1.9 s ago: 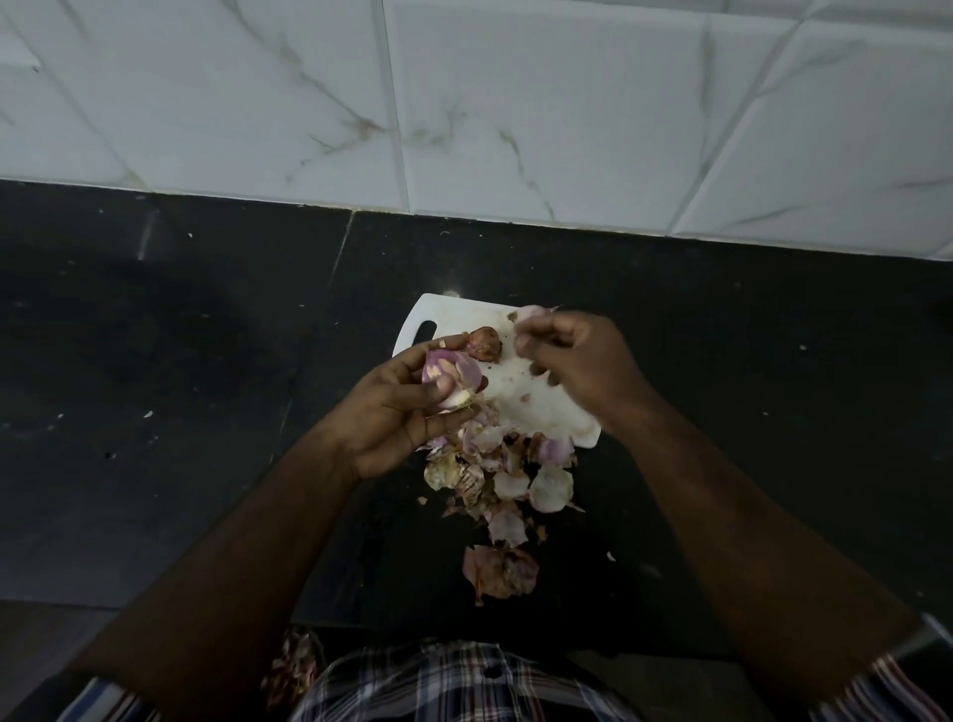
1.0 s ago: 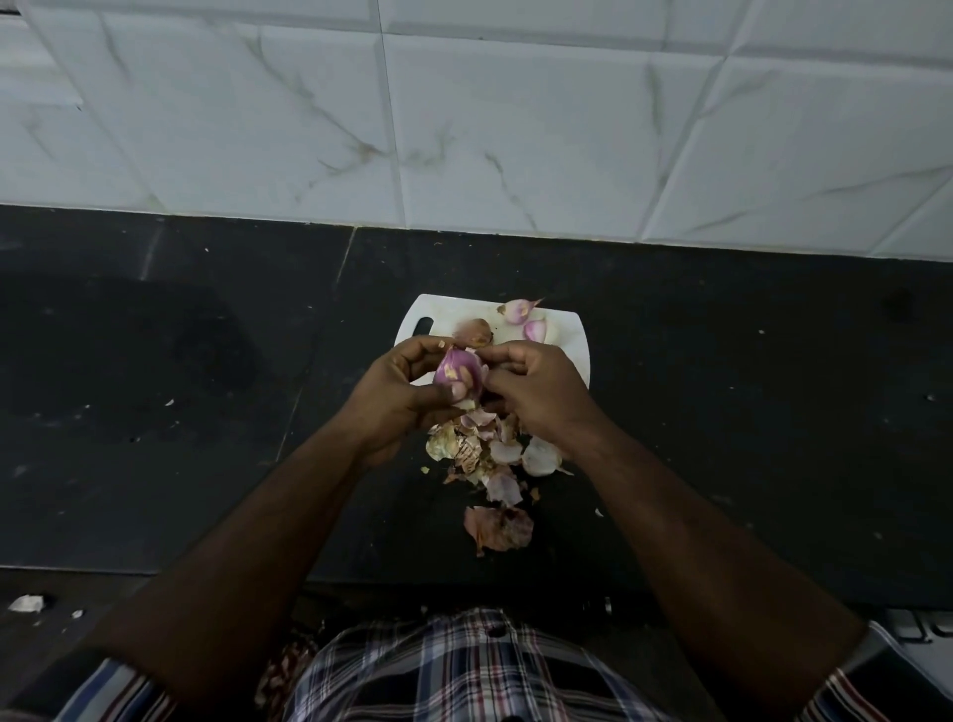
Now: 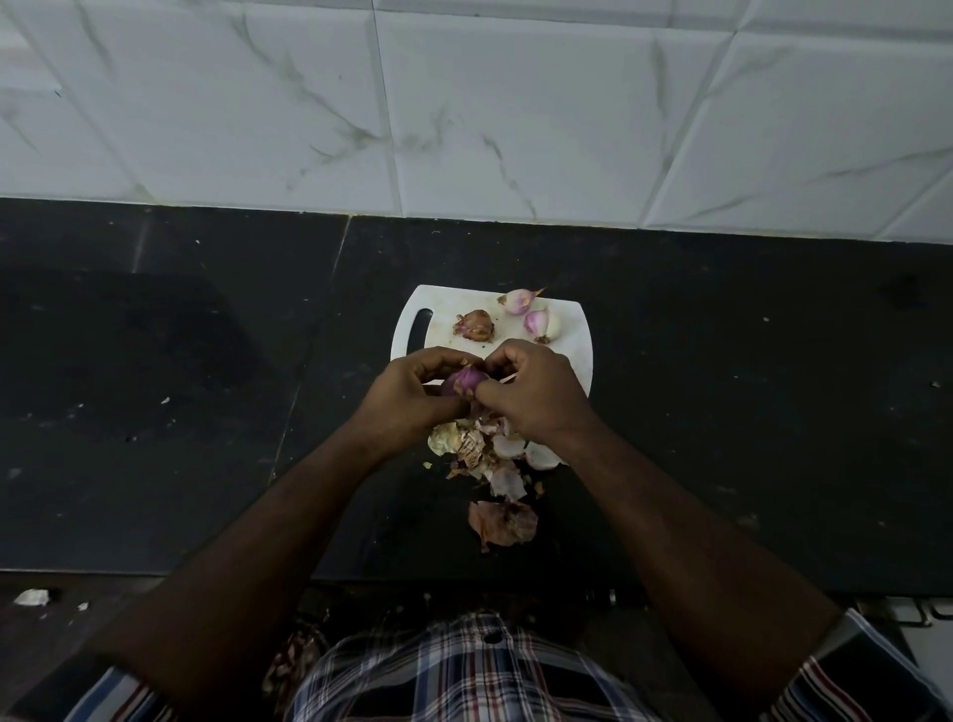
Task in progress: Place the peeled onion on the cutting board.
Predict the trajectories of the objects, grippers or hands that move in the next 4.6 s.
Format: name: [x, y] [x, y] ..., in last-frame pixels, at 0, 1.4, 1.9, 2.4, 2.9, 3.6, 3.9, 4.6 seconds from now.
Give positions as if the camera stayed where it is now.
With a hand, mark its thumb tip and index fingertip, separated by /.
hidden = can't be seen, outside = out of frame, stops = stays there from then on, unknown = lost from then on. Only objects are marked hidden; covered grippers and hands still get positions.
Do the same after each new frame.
large purple onion: [466, 384] [465, 355] [467, 369] [457, 370] [431, 371] [449, 374] stops
left hand: [474, 410]/[481, 368] [464, 365]/[473, 325] [464, 386]/[464, 357] [468, 383]/[469, 356] [423, 349]/[445, 345] [442, 353]/[464, 367] [445, 342]/[461, 364] [440, 342]/[458, 372]
right hand: [470, 379]/[480, 373] [487, 348]/[483, 345] [477, 362]/[489, 354] [479, 361]/[480, 363] [486, 414]/[492, 413] [432, 399]/[457, 369] [449, 403]/[440, 375] [479, 368]/[484, 347]

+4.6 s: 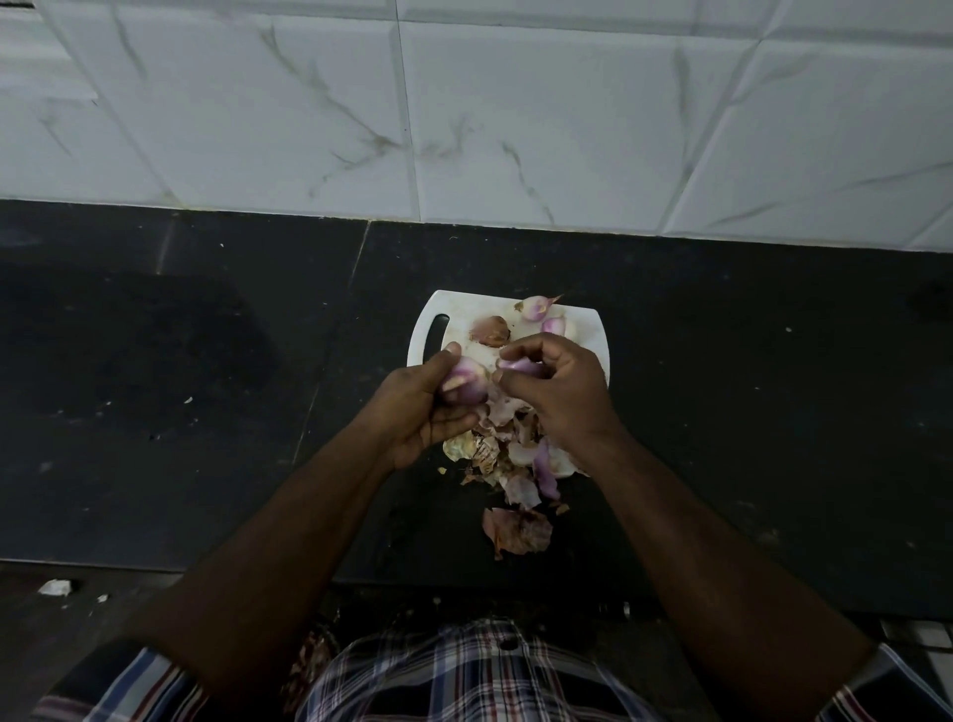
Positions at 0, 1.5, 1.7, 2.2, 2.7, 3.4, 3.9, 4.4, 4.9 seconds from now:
large purple onion: [466, 381] [479, 378] [490, 381] [450, 383] [469, 397] [492, 397] [511, 369] [545, 347] [524, 299]
left hand: [458, 349]/[474, 379] [459, 334]/[482, 368] [474, 342]/[479, 371] [454, 352]/[442, 361] [469, 366]/[475, 372] [471, 374]/[483, 362] [482, 350]/[491, 357] [457, 340]/[471, 351] [497, 337]/[492, 320]
right hand: [497, 375]/[502, 355] [503, 366]/[492, 347] [503, 355]/[500, 355] [528, 422]/[503, 408] [453, 421]/[471, 396] [500, 388]/[492, 374] [530, 352]/[509, 360] [558, 329]/[551, 331] [516, 289]/[522, 279]

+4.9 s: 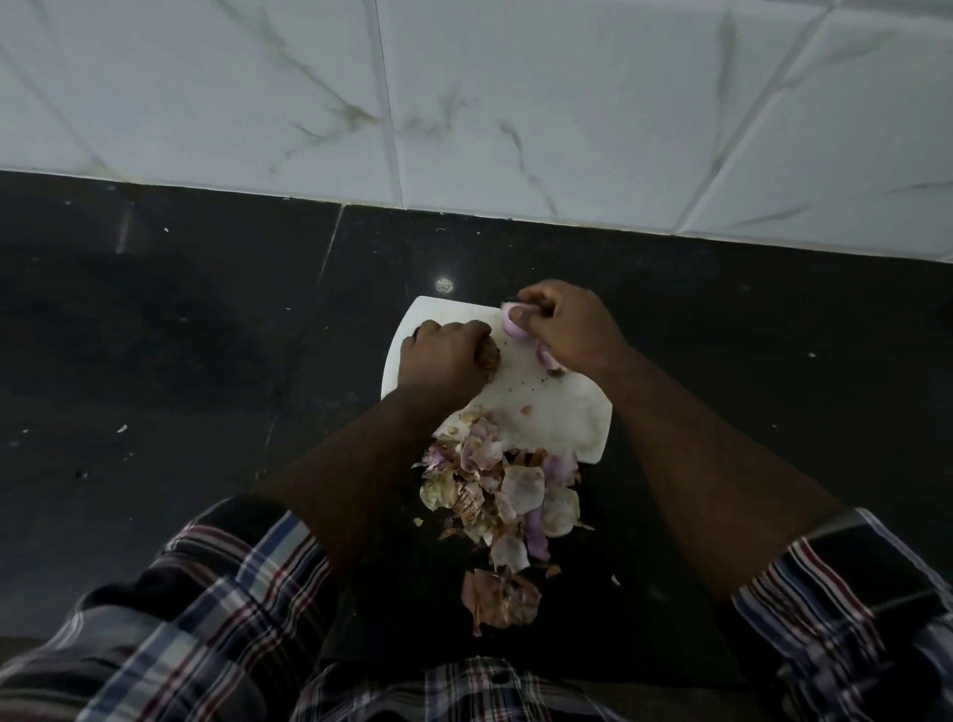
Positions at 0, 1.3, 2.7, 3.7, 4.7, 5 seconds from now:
large purple onion: [520, 320] [480, 338] stops
small onion: [484, 353] [473, 414] [454, 447] stops
left hand: [486, 362]/[481, 339] [469, 451]/[469, 381] [435, 453]/[458, 422] [440, 445]/[464, 428] [436, 437]/[455, 421] [451, 437]/[467, 423]
right hand: [511, 310]/[518, 295] [467, 398]/[469, 371] [519, 442]/[511, 446] [495, 483]/[483, 458] [517, 444]/[509, 443] [463, 450]/[463, 411]

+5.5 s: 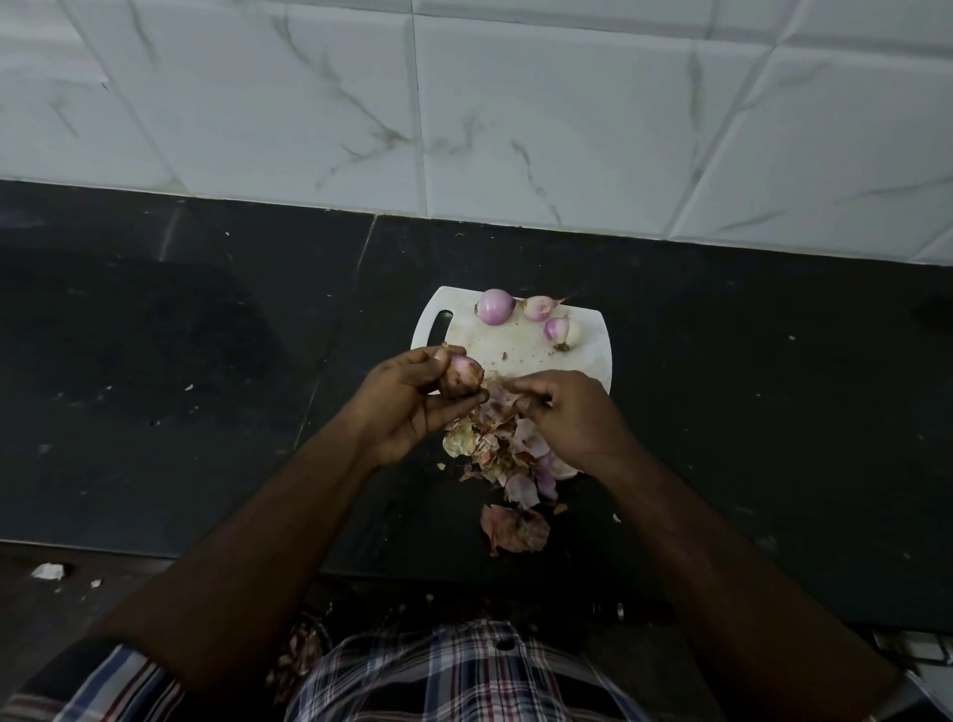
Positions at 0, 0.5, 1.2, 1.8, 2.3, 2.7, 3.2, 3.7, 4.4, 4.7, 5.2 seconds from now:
small onion: [462, 375] [480, 378] [473, 371] [482, 366] [483, 361] [481, 359] [486, 381] [484, 389] [479, 382] [483, 388] [485, 380]
left hand: [448, 359]/[469, 359] [471, 362]/[493, 367] [459, 360]/[475, 356] [473, 367]/[480, 357] [474, 358]/[476, 353] [463, 349]/[489, 344] [481, 366]/[502, 360] [471, 364]/[490, 363] [469, 353]/[487, 357] [471, 358]/[492, 362] [472, 350]/[491, 357]
right hand: [518, 396]/[504, 382] [491, 376]/[488, 365] [516, 381]/[518, 372] [486, 360]/[486, 347] [490, 357]/[490, 342] [485, 362]/[490, 343] [490, 357]/[489, 357] [503, 366]/[490, 368] [483, 378]/[480, 367] [493, 378]/[488, 369] [495, 361]/[488, 357]

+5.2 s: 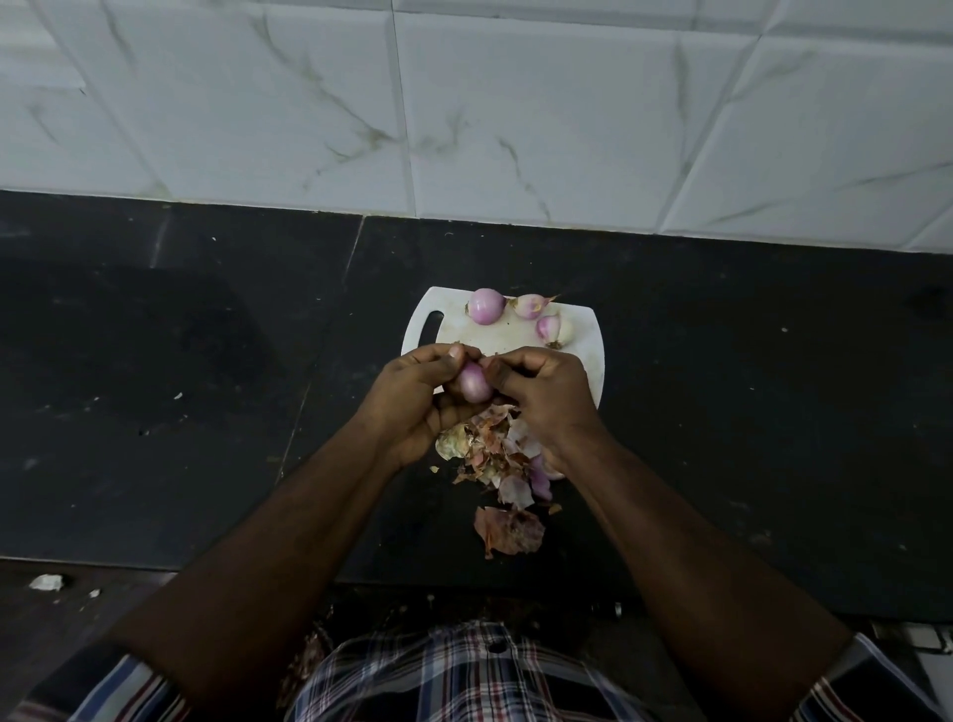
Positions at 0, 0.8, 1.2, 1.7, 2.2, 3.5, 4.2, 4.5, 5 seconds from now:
small onion: [475, 383] [475, 379] [474, 375] [469, 373] [465, 371] [474, 376] [471, 381] [470, 390] [457, 404]
left hand: [461, 352]/[481, 359] [470, 356]/[483, 373] [467, 359]/[476, 357] [464, 336]/[481, 366] [455, 332]/[476, 360] [463, 359]/[471, 374] [469, 379]/[487, 374] [467, 380]/[486, 387] [454, 381]/[465, 417]
right hand: [485, 363]/[477, 359] [471, 371]/[475, 347] [491, 360]/[489, 354] [471, 381]/[466, 350] [468, 383]/[464, 345] [493, 366]/[495, 357] [490, 381]/[494, 393] [485, 389]/[493, 397] [498, 415]/[485, 377]

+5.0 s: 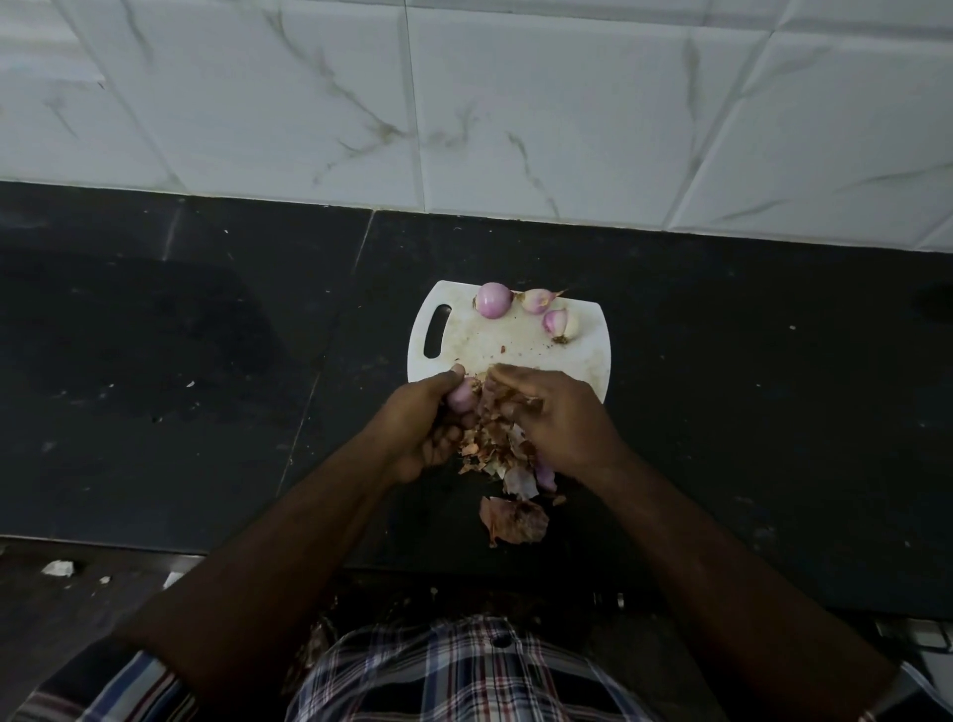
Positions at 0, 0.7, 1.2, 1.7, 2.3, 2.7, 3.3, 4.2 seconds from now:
small onion: [463, 395] [482, 379] [485, 379] [486, 380] [482, 380] [477, 373] [485, 391] [482, 369]
left hand: [461, 372]/[472, 407] [458, 324]/[483, 389] [459, 335]/[489, 392] [466, 324]/[504, 388] [485, 408]/[487, 373] [474, 404]/[483, 367] [481, 411]/[498, 378] [477, 395]/[489, 346]
right hand: [504, 406]/[492, 368] [493, 355]/[484, 366] [505, 344]/[487, 355] [505, 368]/[492, 366] [487, 366]/[482, 369] [489, 362]/[482, 360] [483, 360]/[498, 386] [496, 343]/[490, 353]

